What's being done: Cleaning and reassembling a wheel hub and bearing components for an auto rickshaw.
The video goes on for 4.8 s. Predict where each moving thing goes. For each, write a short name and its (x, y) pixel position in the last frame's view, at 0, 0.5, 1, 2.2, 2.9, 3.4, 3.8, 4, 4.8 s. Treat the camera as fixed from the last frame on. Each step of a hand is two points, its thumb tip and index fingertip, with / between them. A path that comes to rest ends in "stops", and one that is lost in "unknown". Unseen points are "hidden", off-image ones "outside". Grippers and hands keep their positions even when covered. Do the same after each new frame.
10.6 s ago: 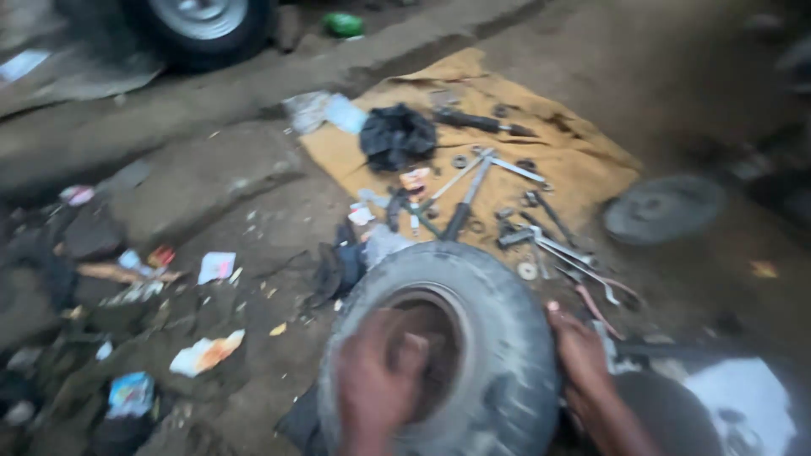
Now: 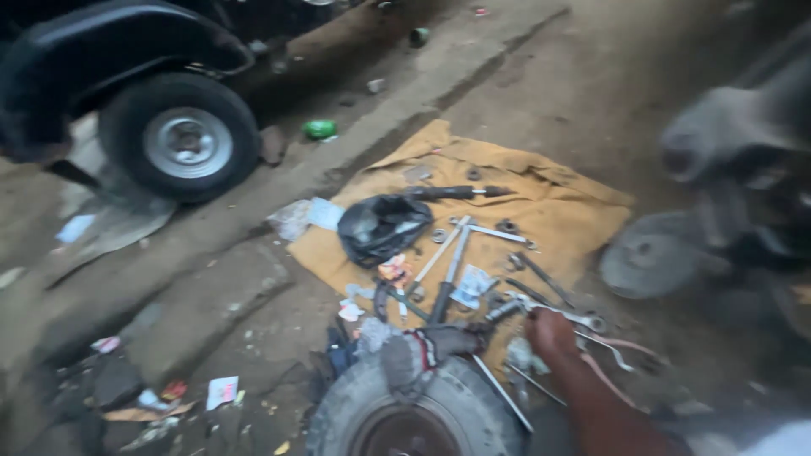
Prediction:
right hand: (533, 320)/(533, 320) (542, 311)/(552, 294) (585, 358)/(576, 347) (536, 370)/(536, 361) outside outside outside outside outside

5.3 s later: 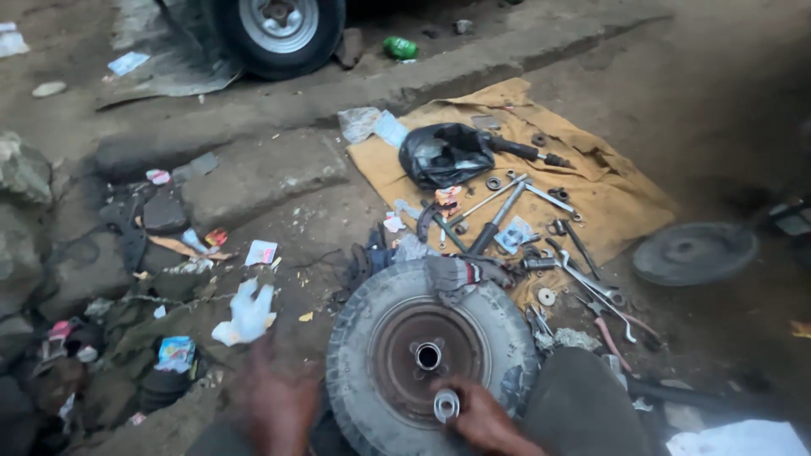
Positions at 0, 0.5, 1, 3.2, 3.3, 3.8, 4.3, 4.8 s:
wad of grey-white cotton waste: (577, 339) (577, 339) (577, 339) (710, 385) (662, 358) (664, 430) stops
steel ball bearing: (446, 405) (427, 358) (440, 355) hidden hidden (431, 343) stops
small hammer with shiny head: hidden hidden hidden (585, 394) (585, 394) (566, 405) (468, 385) (468, 369)
left hand: (310, 372)/(261, 342) (365, 391)/(361, 370) (440, 372)/(438, 359) (441, 352)/(437, 358) (441, 352)/(439, 360) (470, 415)/(455, 403) outside/(551, 455) (442, 361)/(462, 348)
right hand: (443, 423)/(433, 397) (431, 379)/(436, 340) (456, 377)/(446, 361) (800, 408)/(798, 397) (698, 386)/(697, 372) (576, 429)/(589, 410) (623, 405)/(619, 378) (658, 393)/(663, 380)

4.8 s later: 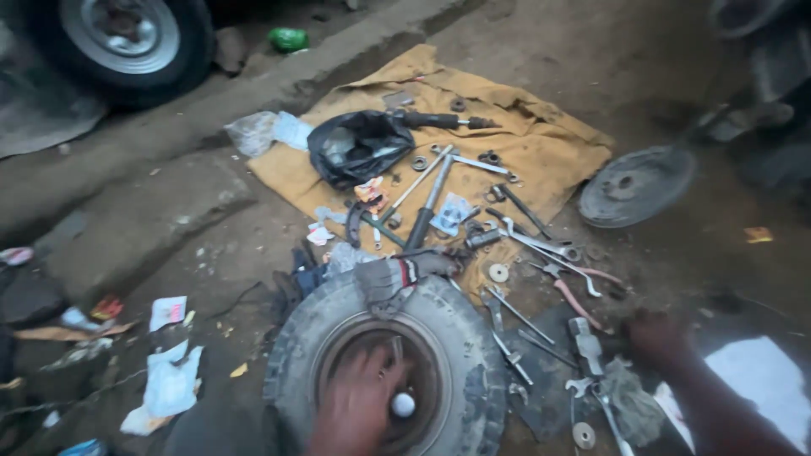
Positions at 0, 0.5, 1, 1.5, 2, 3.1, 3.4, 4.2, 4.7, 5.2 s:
heavy club hammer with dark handle: (593, 345) (580, 322) (612, 300) (621, 280) (655, 373) (428, 403) (410, 448) (371, 384) (414, 385) (585, 385)
small hammer with shiny head: (403, 404) (408, 382) (422, 372) (426, 395) (434, 369) (360, 397) (357, 399) (372, 385) (371, 389) (562, 408)
left hand: (384, 393)/(403, 370) (408, 363)/(403, 355) (412, 357)/(404, 352) (424, 370)/(417, 363) (405, 378)/(415, 361) (347, 409)/(341, 400) (339, 406)/(339, 403) (350, 420)/(346, 410) (354, 416)/(347, 405) outside/(527, 425)
right hand: (619, 352)/(621, 337) (613, 341)/(621, 329) (556, 284)/(559, 275) (551, 275)/(557, 271) (570, 362)/(579, 355) (423, 433)/(438, 419) outside (377, 451)/(391, 429) (407, 446)/(416, 426) (567, 382)/(547, 381)

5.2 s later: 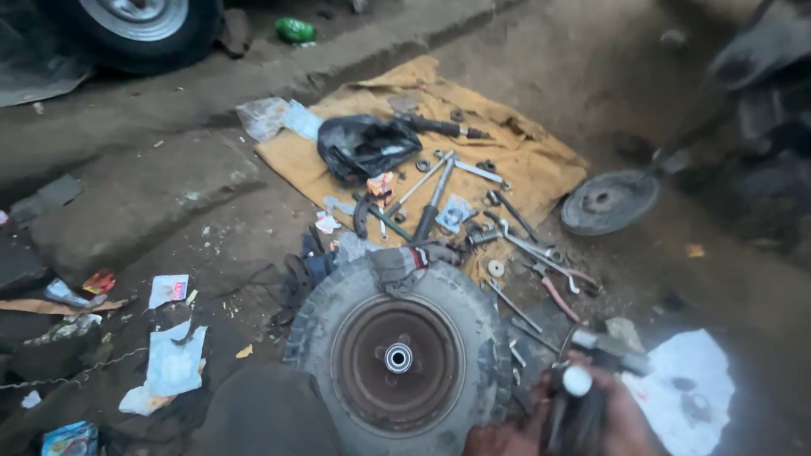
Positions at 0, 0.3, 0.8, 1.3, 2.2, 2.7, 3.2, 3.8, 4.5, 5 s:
heavy club hammer with dark handle: (598, 361) (613, 354) (566, 321) (566, 321) (566, 321) (566, 321) (566, 321) (566, 321) hidden hidden
small hammer with shiny head: (575, 383) (578, 367) (583, 343) (583, 343) (583, 343) (583, 343) (583, 343) (583, 343) hidden hidden
small blue and clear parts packet: (454, 214) (454, 214) (454, 214) (454, 214) (454, 214) (454, 214) (461, 212) (540, 278) (441, 277) (449, 261)
thin metal screwdriver: (513, 305) (513, 305) (513, 305) (513, 305) (513, 305) (513, 305) (513, 305) (513, 305) (513, 305) (459, 250)
slim offset ring spanner: (545, 258) (545, 258) (553, 249) (573, 254) (561, 251) (561, 251) (561, 251) (561, 251) (561, 251) hidden
left hand: (522, 431)/(534, 402) (435, 410)/(424, 396) (407, 360)/(393, 351) (406, 366)/(387, 359) (409, 379)/(404, 367) unknown
right hand: (579, 360)/(557, 361) (582, 352)/(580, 348) (582, 284)/(595, 279) (592, 275)/(600, 265) (546, 308)/(540, 276) (523, 220)/(526, 221) (463, 209)/(472, 193) (554, 244)/(545, 239) (548, 304)/(549, 300) (484, 250)/(475, 239)

